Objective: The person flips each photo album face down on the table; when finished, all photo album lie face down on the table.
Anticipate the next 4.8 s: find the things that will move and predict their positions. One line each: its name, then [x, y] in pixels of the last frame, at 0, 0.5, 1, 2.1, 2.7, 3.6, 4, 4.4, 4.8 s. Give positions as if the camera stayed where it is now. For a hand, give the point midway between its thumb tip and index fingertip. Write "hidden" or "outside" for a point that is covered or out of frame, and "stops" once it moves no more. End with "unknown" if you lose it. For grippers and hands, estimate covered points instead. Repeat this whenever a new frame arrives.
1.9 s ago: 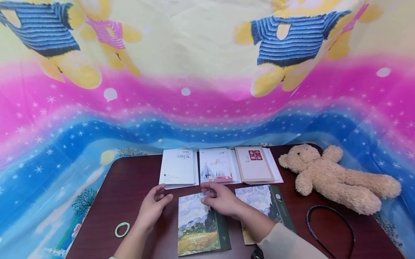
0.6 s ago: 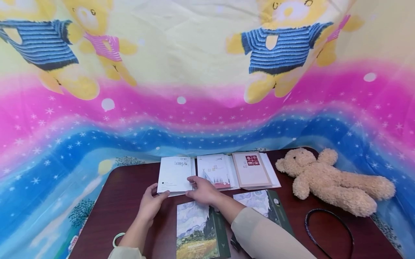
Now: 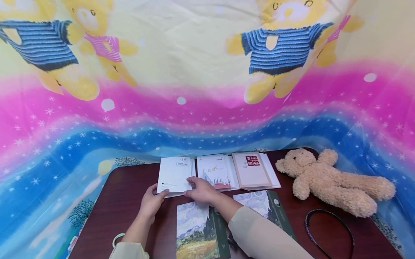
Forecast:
left hand: [164, 188] [163, 188] [161, 186] [161, 180] [162, 178] [167, 178] [170, 178] [173, 178] [178, 178]
right hand: [187, 187] [187, 188] [186, 189] [183, 191] [180, 193] [182, 186] [182, 177] [182, 170] [182, 169]

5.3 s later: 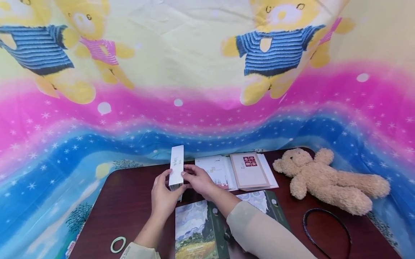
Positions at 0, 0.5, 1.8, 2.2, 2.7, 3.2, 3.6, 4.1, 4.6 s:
white photo album with black lettering: [177, 168] [184, 169] [179, 172] [177, 173] [174, 176] [172, 177] [170, 178] [167, 180] [167, 180]
left hand: [180, 178] [184, 180] [184, 184] [182, 186] [180, 188] [178, 190] stops
right hand: [184, 170] [188, 171] [191, 176] [190, 179] [188, 183] [188, 185] [187, 188] [187, 190] [190, 190]

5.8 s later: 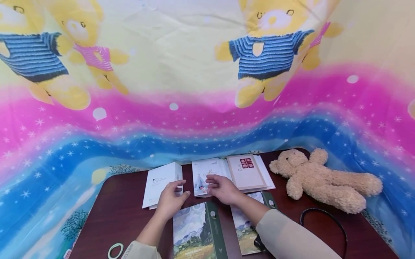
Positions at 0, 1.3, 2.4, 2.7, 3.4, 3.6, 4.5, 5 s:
photo album with blue and pink tent illustration: [211, 177] [211, 176] [208, 177] [207, 176] [205, 175] [204, 175] [201, 173] [198, 172]
left hand: [189, 187] [199, 185] [196, 184] [195, 183] [195, 180] [194, 180] [193, 176] [192, 174]
right hand: [209, 184] [222, 179] [219, 182] [219, 182] [218, 182] [217, 182] [212, 183] [207, 183]

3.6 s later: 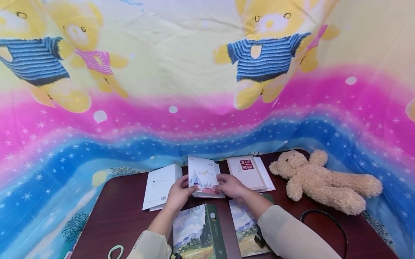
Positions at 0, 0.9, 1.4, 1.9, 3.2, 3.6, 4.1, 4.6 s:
photo album with blue and pink tent illustration: [204, 176] [200, 175] [198, 173] [197, 173] [196, 172] [197, 173] [200, 171] [205, 171]
left hand: [194, 182] [192, 177] [192, 175] [194, 174] [198, 174] [201, 174] [206, 175] [208, 176]
right hand: [217, 183] [212, 184] [207, 185] [205, 185] [200, 176] [201, 168] [205, 164] [208, 164]

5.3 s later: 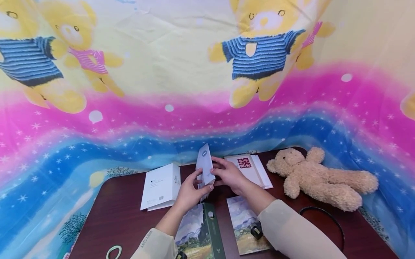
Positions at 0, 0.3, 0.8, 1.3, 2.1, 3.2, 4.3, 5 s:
photo album with blue and pink tent illustration: [205, 170] [206, 170] [205, 173] [205, 175] [202, 177] [199, 178] stops
left hand: [209, 178] [210, 181] [206, 184] [200, 188] [197, 190] [194, 189] [205, 182] [214, 181]
right hand: [212, 164] [216, 165] [220, 168] [223, 171] [223, 176] [220, 181] [226, 180] [235, 176]

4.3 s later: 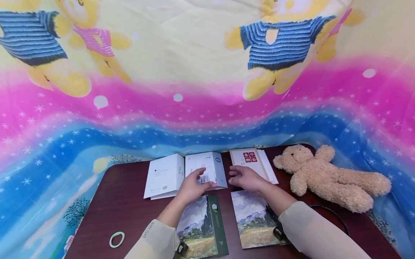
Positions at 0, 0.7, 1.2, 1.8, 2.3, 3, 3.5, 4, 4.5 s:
left hand: [211, 176] [221, 175] [228, 173] [236, 174] [240, 175] [243, 176] [241, 175] [241, 173] [241, 172]
right hand: [232, 174] [242, 171] [252, 169] [260, 169] [267, 169] [267, 172] [265, 173] [264, 172] [261, 171]

